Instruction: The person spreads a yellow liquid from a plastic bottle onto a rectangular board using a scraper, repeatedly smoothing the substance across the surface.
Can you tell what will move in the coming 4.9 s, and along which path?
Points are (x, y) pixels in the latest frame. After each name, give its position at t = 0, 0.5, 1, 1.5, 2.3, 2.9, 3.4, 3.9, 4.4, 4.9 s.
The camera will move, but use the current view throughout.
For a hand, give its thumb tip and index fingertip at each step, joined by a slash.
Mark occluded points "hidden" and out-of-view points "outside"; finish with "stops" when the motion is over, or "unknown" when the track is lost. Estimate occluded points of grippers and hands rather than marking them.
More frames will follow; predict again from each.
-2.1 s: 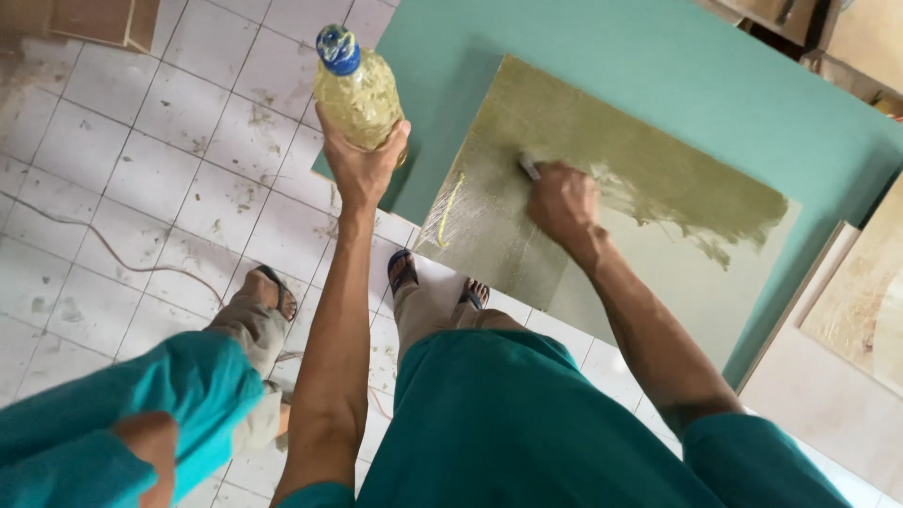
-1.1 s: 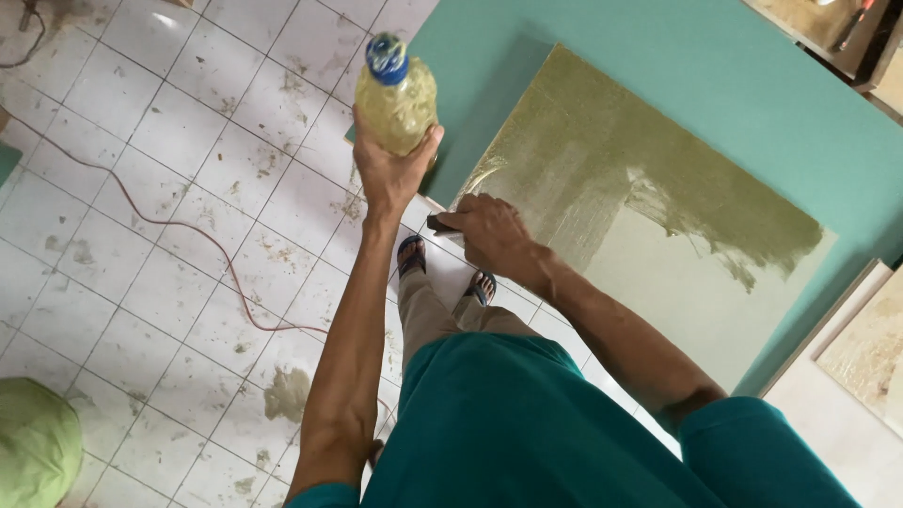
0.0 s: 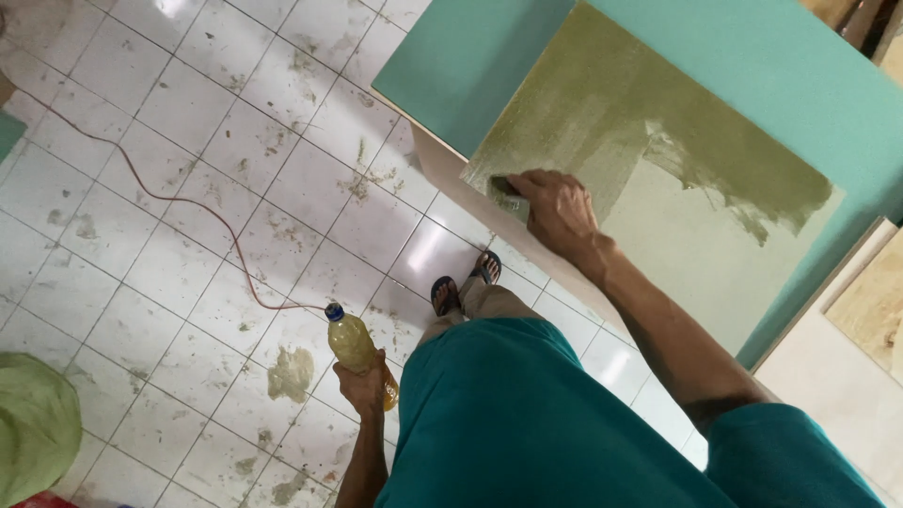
plastic bottle of yellow liquid with blue cap: (360, 356) (347, 361) (357, 370) (379, 324) (387, 333) (362, 332) (360, 331) (369, 331) (464, 306) (510, 217)
dark flat scraper: (506, 186) (497, 187) (499, 172) (603, 234) (630, 272) (540, 284) (573, 239) (632, 222) (702, 263) (747, 307)
left hand: (383, 348)/(353, 357) (371, 355)/(341, 361) (382, 366)/(349, 369) (418, 331)/(386, 307) (386, 345)/(399, 315) (367, 341)/(372, 310) (364, 336)/(365, 306) (374, 339)/(375, 310) (500, 330)/(463, 287) (524, 245)/(542, 194)
right hand: (532, 191)/(507, 184) (518, 191)/(492, 182) (513, 185)/(481, 187) (605, 256)/(584, 251) (643, 298)/(637, 268) (551, 300)/(538, 283) (594, 255)/(572, 240) (637, 235)/(619, 243) (706, 280)/(683, 280) (754, 310)/(764, 301)

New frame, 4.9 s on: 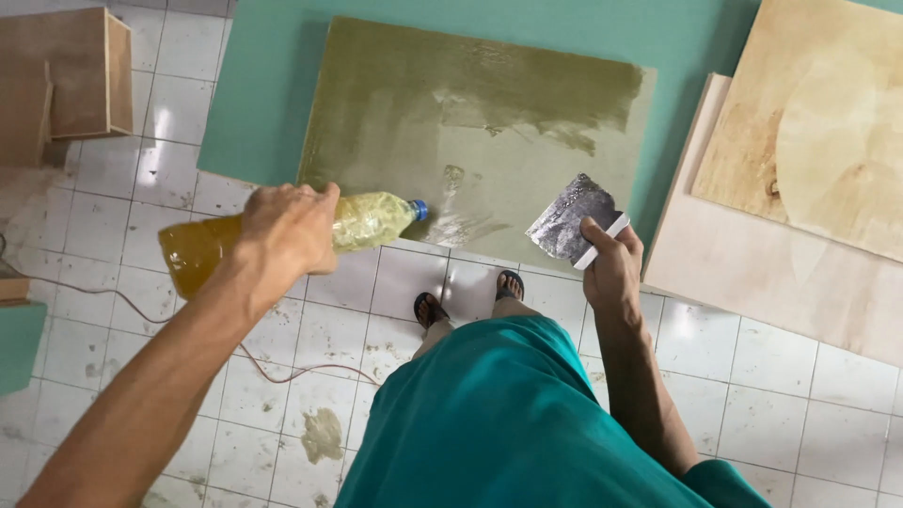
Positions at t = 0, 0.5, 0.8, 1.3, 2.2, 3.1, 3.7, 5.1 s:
plastic bottle of yellow liquid with blue cap: (289, 236) (312, 170) (315, 159) (352, 177) (179, 80) (216, 92) (232, 99) (227, 93)
dark flat scraper: (577, 222) (621, 197) (574, 158) (464, 120) (416, 145) (616, 134) (638, 134) (653, 78)
left hand: (310, 255)/(325, 202) (336, 182)/(348, 141) (330, 175)/(342, 130) (374, 205)/(344, 174) (228, 86)/(172, 74) (300, 126)/(262, 110) (298, 121)/(240, 106) (302, 119)/(234, 97)
right hand: (583, 222)/(589, 209) (625, 206)/(630, 200) (580, 168)/(581, 185) (477, 139)/(464, 118) (439, 147)/(417, 147) (638, 145)/(595, 149) (656, 152)/(621, 131) (672, 101)/(641, 70)

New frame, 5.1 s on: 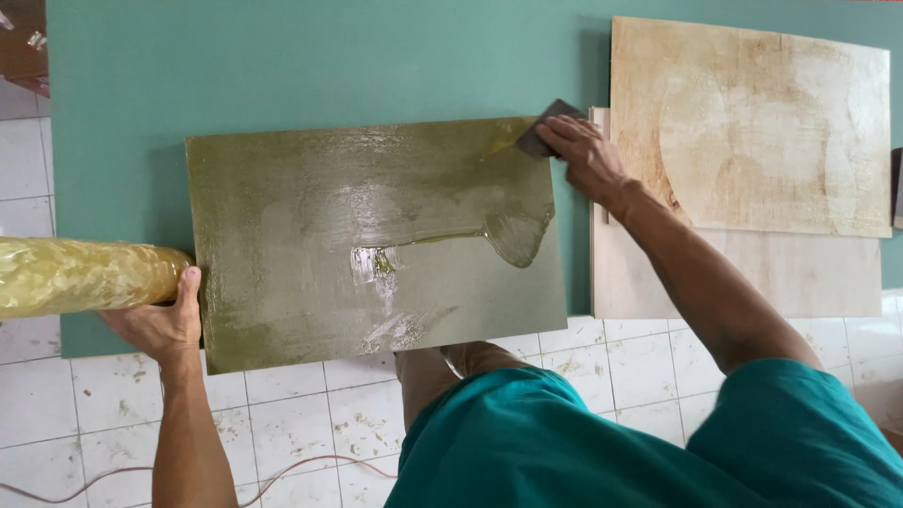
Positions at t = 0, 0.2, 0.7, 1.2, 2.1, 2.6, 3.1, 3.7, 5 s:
plastic bottle of yellow liquid with blue cap: (82, 274) (78, 275) (76, 278) (78, 274) (69, 274) (73, 272) (95, 270) (105, 274) (86, 265)
dark flat scraper: (547, 130) (513, 131) (568, 132) (527, 145) (521, 163) (522, 125) (534, 211) (521, 254) (558, 327)
left hand: (191, 265)/(93, 274) (192, 267)/(99, 276) (193, 266)/(110, 269) (193, 264)/(101, 266) (194, 266)/(100, 267) (195, 264)/(108, 263) (195, 262)/(103, 265) (190, 265)/(109, 265) (184, 267)/(114, 270)
right hand: (570, 145)/(535, 126) (518, 147)/(498, 135) (585, 145)/(553, 146) (551, 159)/(537, 141) (553, 175)/(521, 157) (549, 136)/(520, 121) (545, 210)/(528, 208) (547, 247)/(525, 249) (572, 328)/(556, 320)

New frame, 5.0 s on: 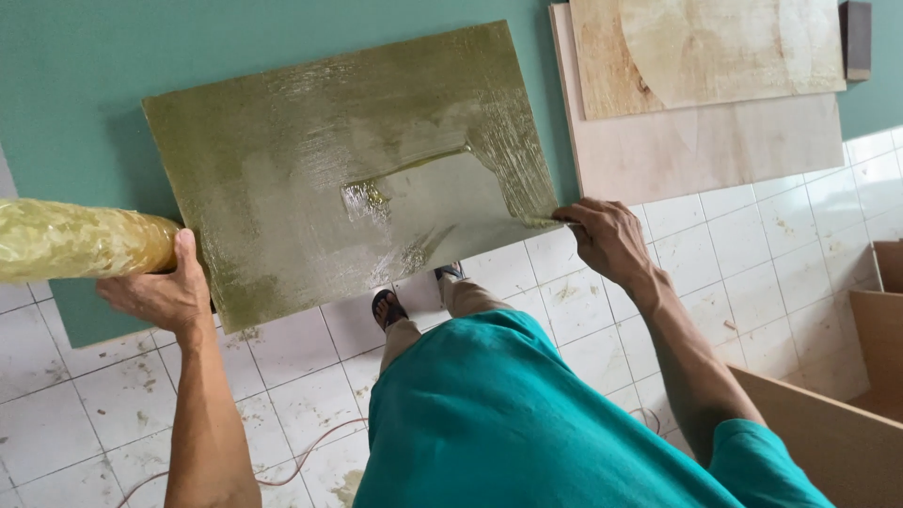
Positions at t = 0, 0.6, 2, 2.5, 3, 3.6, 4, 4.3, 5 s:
plastic bottle of yellow liquid with blue cap: (78, 240) (53, 234) (63, 222) (51, 221) (65, 222) (66, 226) (67, 221) (78, 218) (76, 218)
dark flat scraper: (556, 220) (559, 237) (462, 138) (470, 164) (477, 231) (430, 116) (455, 264) (407, 167) (396, 214)
left hand: (178, 229)/(107, 244) (177, 235)/(102, 249) (195, 238)/(102, 253) (191, 235)/(99, 251) (191, 239)/(102, 258) (181, 235)/(106, 256) (193, 234)/(98, 255) stops
right hand: (570, 218)/(553, 214) (563, 254)/(546, 233) (490, 155)/(464, 139) (500, 170)/(467, 165) (489, 237)/(473, 224) (445, 117)/(428, 111) (483, 275)/(453, 261) (419, 178)/(390, 167) (430, 217)/(393, 209)

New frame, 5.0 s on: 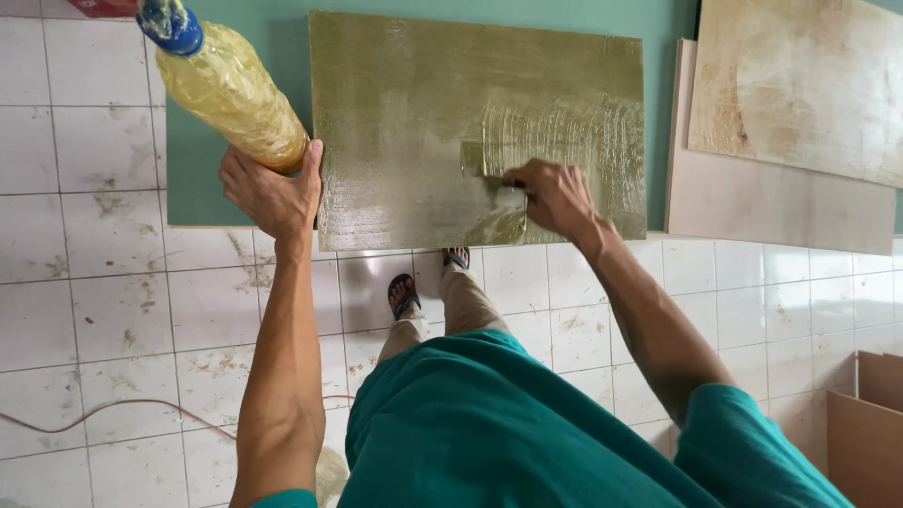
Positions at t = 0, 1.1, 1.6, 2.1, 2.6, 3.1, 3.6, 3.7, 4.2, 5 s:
plastic bottle of yellow liquid with blue cap: (234, 93) (241, 93) (244, 95) (247, 99) (250, 98) (252, 96) (234, 92) (233, 93) (226, 93) (219, 83)
dark flat scraper: (506, 182) (463, 181) (435, 141) (422, 199) (400, 108) (393, 120) (500, 221) (566, 179) (623, 161) (617, 219)
right hand: (539, 193)/(504, 177) (491, 190)/(466, 183) (464, 155)/(435, 139) (443, 208)/(425, 203) (422, 118)/(395, 110) (407, 133)/(387, 124) (496, 227)/(506, 239) (565, 187)/(571, 202) (626, 165)/(627, 176) (635, 220)/(609, 209)

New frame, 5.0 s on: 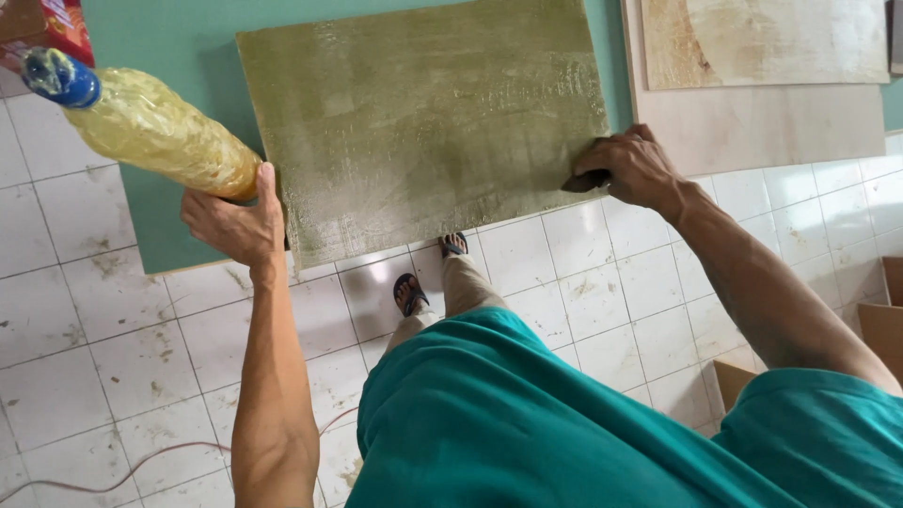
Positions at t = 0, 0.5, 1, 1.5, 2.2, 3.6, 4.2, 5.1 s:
plastic bottle of yellow liquid with blue cap: (155, 131) (152, 134) (156, 135) (156, 128) (180, 211) (418, 182) (485, 185) (203, 145)
dark flat scraper: (587, 179) (538, 204) (550, 157) (511, 215) (634, 166) (623, 193) (611, 201) (593, 190)
left hand: (272, 167)/(194, 175) (270, 167)/(189, 176) (274, 166)/(193, 177) (228, 134)/(113, 136) (231, 226)/(142, 188) (451, 199)/(458, 168) (490, 207)/(494, 171) (271, 167)/(161, 94)
right hand: (605, 177)/(576, 171) (558, 232)/(545, 219) (560, 181)/(554, 170) (528, 226)/(524, 221) (642, 163)/(628, 158) (617, 208)/(615, 218) (610, 214)/(606, 215) (608, 206)/(596, 187)

